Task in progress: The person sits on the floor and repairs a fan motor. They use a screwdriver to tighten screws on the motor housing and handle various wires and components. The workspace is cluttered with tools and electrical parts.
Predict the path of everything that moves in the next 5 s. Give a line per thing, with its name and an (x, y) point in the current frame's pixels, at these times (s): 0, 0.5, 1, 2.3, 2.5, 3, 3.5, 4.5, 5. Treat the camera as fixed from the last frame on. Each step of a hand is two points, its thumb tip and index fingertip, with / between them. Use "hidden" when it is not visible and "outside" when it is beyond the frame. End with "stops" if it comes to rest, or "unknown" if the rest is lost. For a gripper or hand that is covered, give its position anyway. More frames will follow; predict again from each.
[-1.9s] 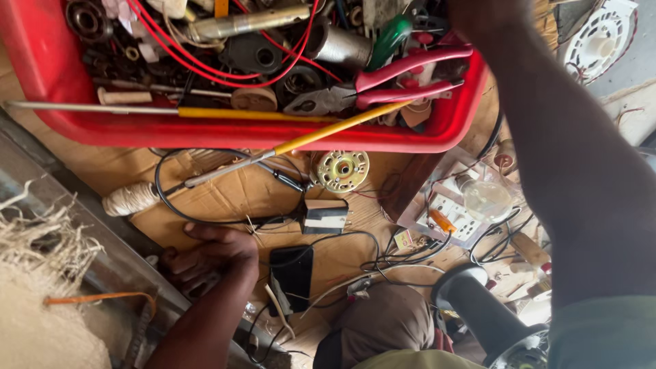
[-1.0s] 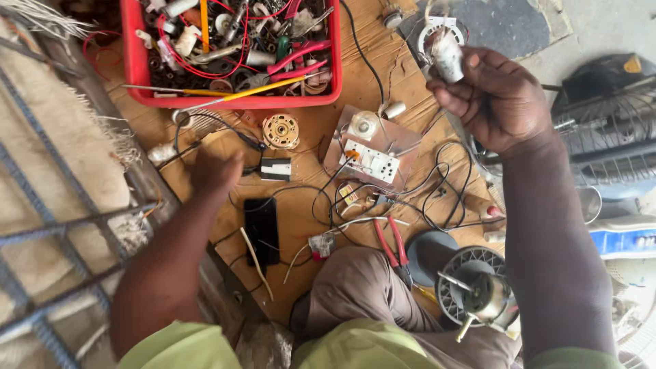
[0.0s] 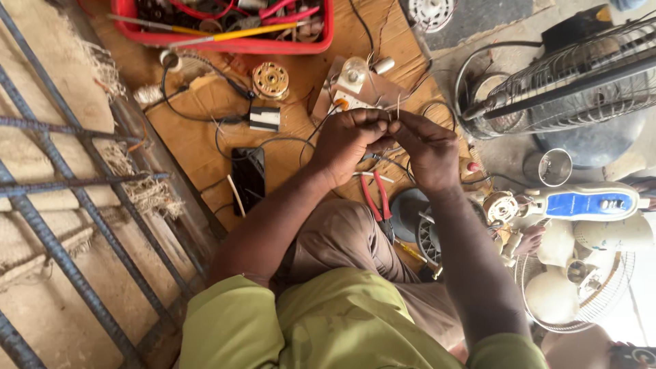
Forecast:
white cylindrical capacitor with wires: (398, 104) (382, 133) (370, 154) (377, 176) (379, 166) hidden hidden hidden hidden
left hand: (383, 121)/(391, 118) (374, 149)/(377, 148) (372, 163)/(376, 167) (374, 163)/(373, 164) (371, 154)/(369, 150) (260, 152)/(260, 156) (207, 160)/(202, 169) (213, 167)/(205, 166) (213, 167)/(205, 165)
right hand: (395, 126)/(392, 113) (391, 153)/(388, 146) (389, 163)/(386, 161) (383, 169)/(384, 166) (392, 156)/(390, 158) (387, 139)/(388, 138) (383, 136)/(386, 134) (379, 134)/(382, 136) (379, 135)/(382, 137)

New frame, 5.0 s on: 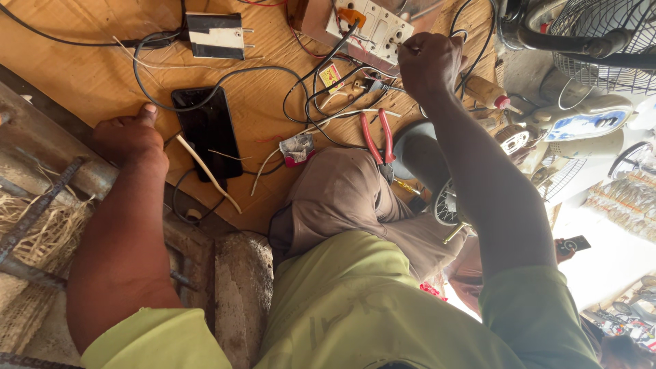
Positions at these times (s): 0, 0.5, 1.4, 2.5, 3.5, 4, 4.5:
left hand: (150, 108)/(136, 105) (151, 110)/(134, 109) (152, 111)/(136, 108) (151, 110)/(138, 118) (189, 106)/(177, 105) (182, 69)/(170, 72) (161, 62)/(152, 67)

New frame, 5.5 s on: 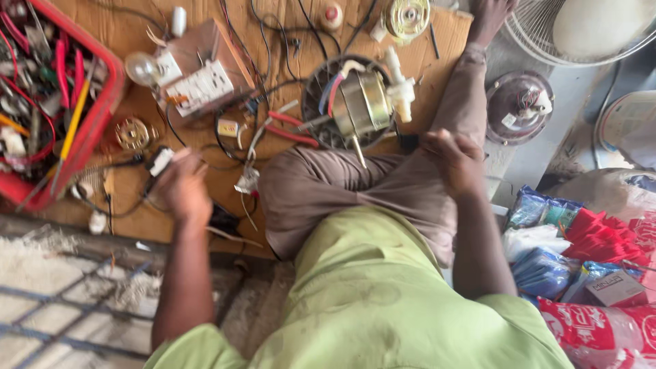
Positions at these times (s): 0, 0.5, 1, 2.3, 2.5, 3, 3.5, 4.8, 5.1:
metal fan motor with white gearbox: (362, 103) (353, 100) (357, 96) (337, 101) (366, 105) (365, 111) (355, 92) (350, 93) (348, 96)
small yellow-handled screwdriver: (435, 104) (435, 104) hidden (409, 162) (404, 161) (385, 155) (377, 128) (380, 113) (379, 114)
left hand: (189, 158)/(189, 152) (298, 127)/(294, 122) (297, 120)/(302, 126) (332, 151)/(320, 123) (373, 154)/(367, 79) (376, 141)/(374, 75) (367, 124)/(362, 56) (347, 121)/(348, 52) (349, 125)/(349, 53)
right hand: (445, 132)/(437, 133) (417, 148)/(414, 149) (377, 146)/(381, 134) (416, 173)/(412, 160) (420, 171)/(415, 159) (399, 157)/(387, 144) (383, 136)/(381, 122) (378, 131)/(375, 111) (378, 131)/(377, 110)

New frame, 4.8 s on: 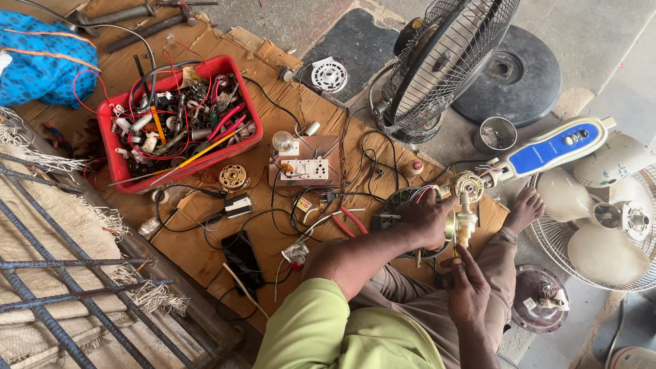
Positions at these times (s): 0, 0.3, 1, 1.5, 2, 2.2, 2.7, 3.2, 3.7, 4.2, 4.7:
metal fan motor with white gearbox: (443, 223) (442, 225) (444, 229) (451, 229) (445, 227) (434, 222) (445, 229) (443, 229) (440, 228) (432, 229) (472, 227)
small yellow-handled screwdriver: (456, 251) (455, 252) (455, 261) (457, 261) (467, 263) (467, 264) (465, 267) (466, 267) (457, 265) (448, 269) (485, 248)
left hand: (434, 243)/(452, 196) (435, 246)/(454, 197) (437, 250)/(457, 202) (442, 253)/(451, 200) (405, 228)/(408, 221) (395, 222)/(390, 228) (408, 218)/(404, 220) (406, 219)/(395, 225) (405, 212)/(399, 221) (398, 216)/(390, 222) (460, 244)/(450, 200)
right hand: (457, 261)/(457, 246) (456, 262)/(458, 246) (456, 270)/(457, 254) (459, 270)/(458, 254) (466, 271)/(462, 256) (465, 269)/(463, 258) (469, 274)/(468, 262) (464, 273)/(469, 259) (460, 274)/(462, 260) (451, 282)/(449, 269) (476, 237)/(471, 236)

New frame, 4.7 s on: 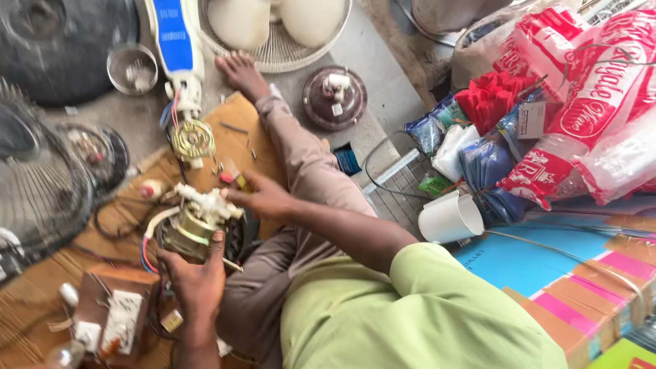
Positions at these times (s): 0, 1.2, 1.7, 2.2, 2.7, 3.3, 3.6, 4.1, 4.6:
metal fan motor with white gearbox: (195, 230) (148, 240) (178, 224) (187, 221) (176, 230) stops
small yellow-handled screwdriver: (242, 181) (292, 163) (266, 189) (247, 206) (234, 190) (174, 228) (177, 230) (173, 244) hidden
left hand: (220, 235)/(166, 233) (124, 281)/(115, 259) (146, 244)/(156, 221) (154, 238)/(157, 227) (138, 252)/(141, 247) (181, 231)/(182, 228) (184, 232)/(184, 229) (186, 232)/(176, 225) (161, 252)/(160, 240)
right hand: (224, 197)/(230, 189) (290, 174)/(277, 153) (273, 186)/(269, 186) (256, 209)/(247, 201) (239, 196)/(229, 170) (164, 223)/(171, 221) (169, 226)/(182, 220) (158, 245)/(153, 248) (145, 276)/(120, 269)

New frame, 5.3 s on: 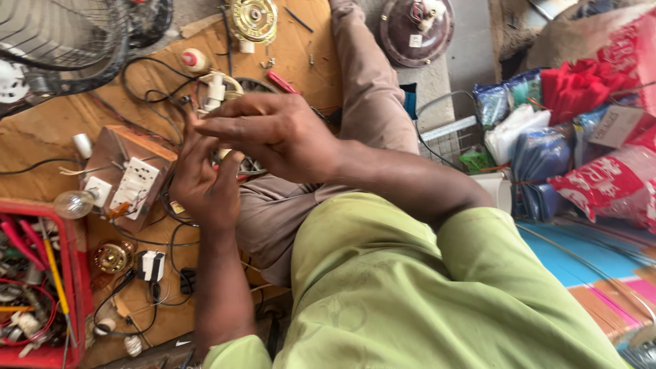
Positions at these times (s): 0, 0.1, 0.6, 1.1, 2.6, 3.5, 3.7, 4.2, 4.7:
small yellow-handled screwdriver: hidden hidden hidden (349, 15) (370, 121) (358, 111) (356, 117) (353, 131) (349, 143)
small round silvery motor part: hidden hidden hidden hidden (348, 123) (330, 122) (326, 129) hidden hidden
left hand: (232, 150)/(215, 136) (198, 170)/(184, 160) (244, 206)/(239, 203) (249, 204)/(244, 201) (336, 125)/(342, 117) (333, 138)/(335, 133) (335, 147)/(332, 133) (189, 250)/(193, 242) (90, 285)/(77, 288)
right hand: (224, 144)/(193, 122) (237, 148)/(205, 136) (235, 175)/(215, 155) (333, 55)/(333, 48) (360, 137)/(361, 126) (365, 119)/(361, 120) (360, 132)/(358, 134) (339, 145)/(334, 143) (350, 119)/(340, 89)

